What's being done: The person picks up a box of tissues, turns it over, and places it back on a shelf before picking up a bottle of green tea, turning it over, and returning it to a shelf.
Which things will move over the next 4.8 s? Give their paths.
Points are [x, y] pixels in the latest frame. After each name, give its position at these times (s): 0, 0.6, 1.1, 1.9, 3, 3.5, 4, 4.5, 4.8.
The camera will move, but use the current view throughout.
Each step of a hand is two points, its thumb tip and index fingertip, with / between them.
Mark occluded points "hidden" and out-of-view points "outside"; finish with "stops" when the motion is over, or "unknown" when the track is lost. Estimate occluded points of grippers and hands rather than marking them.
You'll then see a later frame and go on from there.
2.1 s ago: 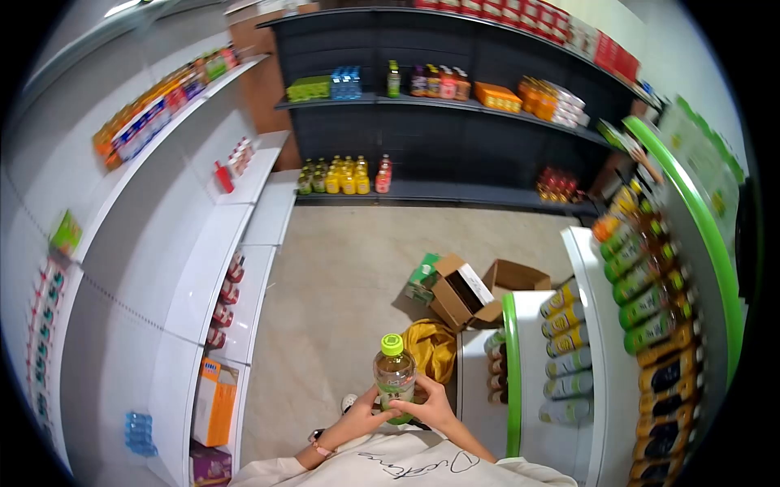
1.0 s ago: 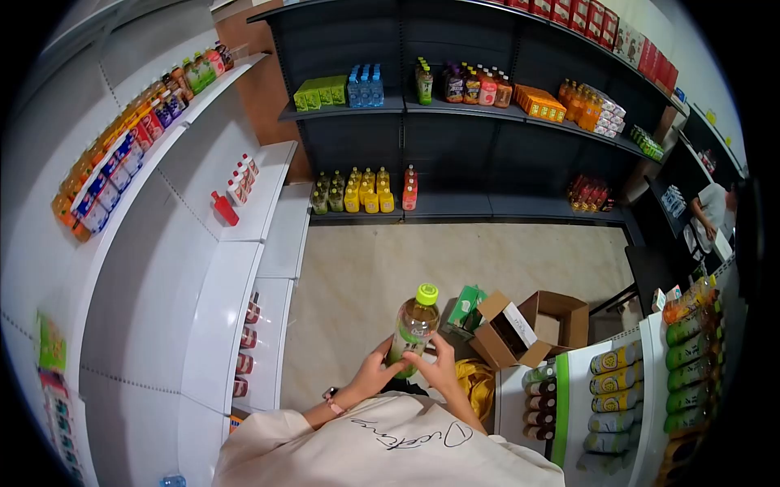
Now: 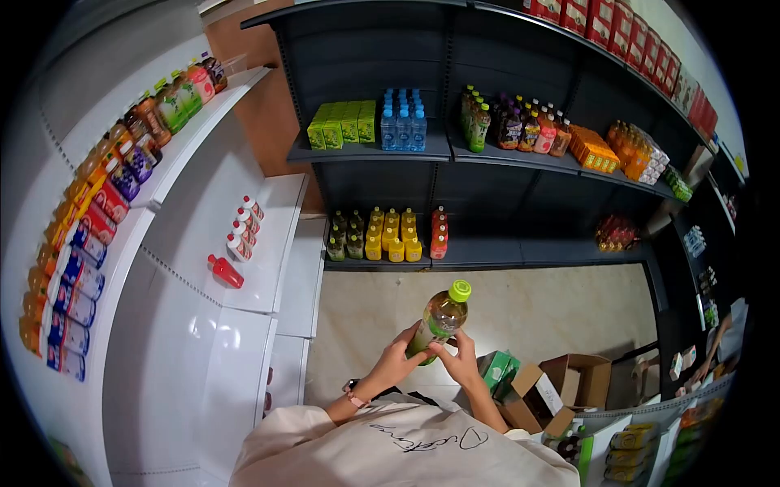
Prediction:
green tea bottle with lime cap: [439, 320] [451, 249] [479, 160] [459, 100] [481, 100] [471, 94] [470, 98] [482, 87] [482, 87]
left hand: [429, 350]/[422, 320] [437, 299]/[433, 280] [473, 211]/[469, 198] [459, 141]/[454, 131] [484, 132]/[478, 128] [469, 112]/[472, 115] [485, 123]/[492, 125] [480, 175]/[481, 177] [438, 237]/[438, 236]
right hand: [430, 343]/[438, 329] [440, 290]/[447, 281] [470, 198]/[474, 194] [457, 124]/[460, 120] [477, 119]/[482, 114] [465, 105]/[475, 101] [468, 112]/[475, 108] [487, 125]/[485, 125] [479, 150]/[484, 138]

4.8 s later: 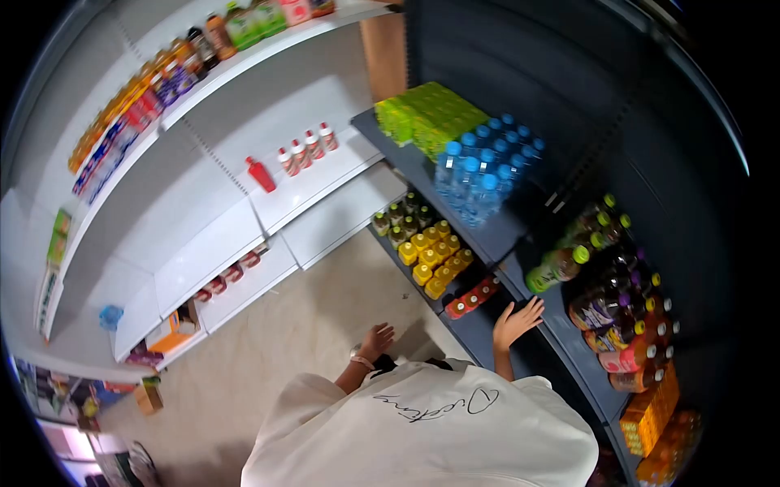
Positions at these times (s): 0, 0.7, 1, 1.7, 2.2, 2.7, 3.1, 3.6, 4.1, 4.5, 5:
left hand: [379, 322]/[388, 320] [287, 383]/[291, 382] [315, 402]/[316, 400] [231, 363]/[237, 361] [249, 395]/[253, 395] [188, 431]/[192, 428] [206, 433]/[212, 431] [165, 461]/[168, 459] [200, 465]/[204, 463] outside outside
right hand: [514, 299]/[538, 294] [379, 296]/[391, 273] [322, 282]/[331, 263] [226, 277]/[231, 268] [200, 304]/[204, 297] [164, 365]/[167, 360] [141, 348]/[143, 343] [149, 409]/[151, 406] [154, 447]/[156, 444] [167, 476]/[168, 474] outside

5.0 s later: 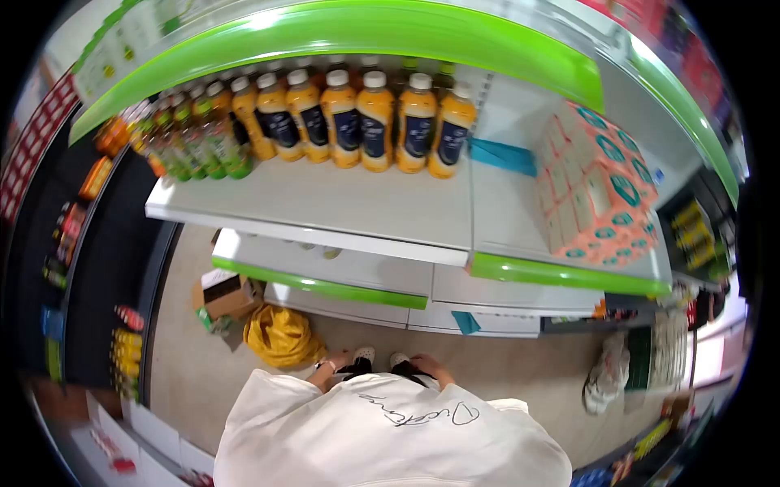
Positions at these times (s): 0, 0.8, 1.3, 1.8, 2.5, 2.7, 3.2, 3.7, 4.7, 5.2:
green tea bottle with lime cap: [224, 141] [224, 141] [224, 141] [208, 141] [25, 230] hidden hidden hidden [97, 322] [128, 429]
left hand: [352, 350]/[349, 351] [314, 338]/[313, 336] [218, 217]/[212, 200] [209, 184]/[191, 166] unknown
right hand: [410, 358]/[409, 358] [332, 314]/[328, 311] [215, 171]/[222, 145] [177, 166]/[197, 133] unknown

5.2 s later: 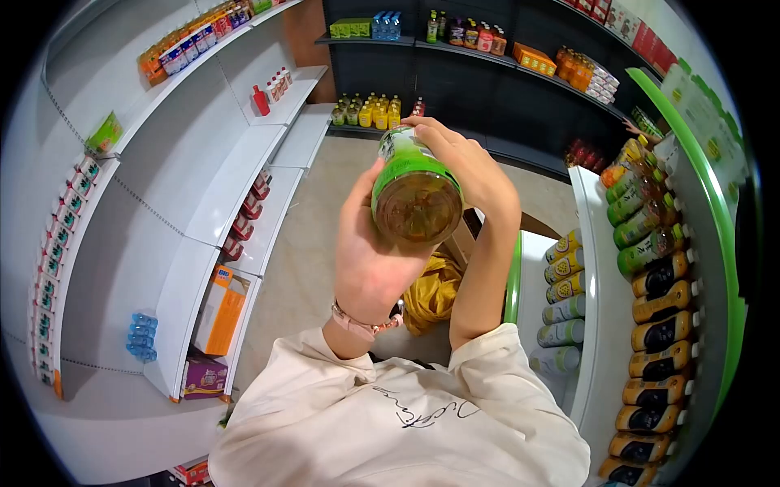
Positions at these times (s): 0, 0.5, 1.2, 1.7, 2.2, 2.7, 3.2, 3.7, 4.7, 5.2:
green tea bottle with lime cap: [414, 185] [302, 138] [343, 75] [359, 92] [361, 59] [388, 60] [416, 43] [430, 30] [428, 19] [428, 17]
green tea bottle with lime cap: [433, 28] [433, 28] [433, 28] [433, 28] [433, 28] [433, 28] [433, 28] [433, 28] [417, 29] [416, 31]
left hand: [375, 167]/[403, 157] [282, 132]/[299, 122] [345, 99]/[325, 80] [353, 103]/[351, 94] [359, 63]/[358, 58] [387, 61]/[388, 60] [415, 43]/[416, 40] [428, 30]/[427, 25] [423, 24]/[417, 20] [424, 25]/[419, 22]
right hand: [427, 155]/[418, 131] [318, 126]/[313, 112] [338, 102]/[348, 76] [349, 105]/[357, 99] [356, 68]/[364, 66] [384, 68]/[392, 65] [414, 54]/[421, 48] [428, 38]/[435, 36] [425, 23]/[433, 19] [425, 21]/[433, 17]

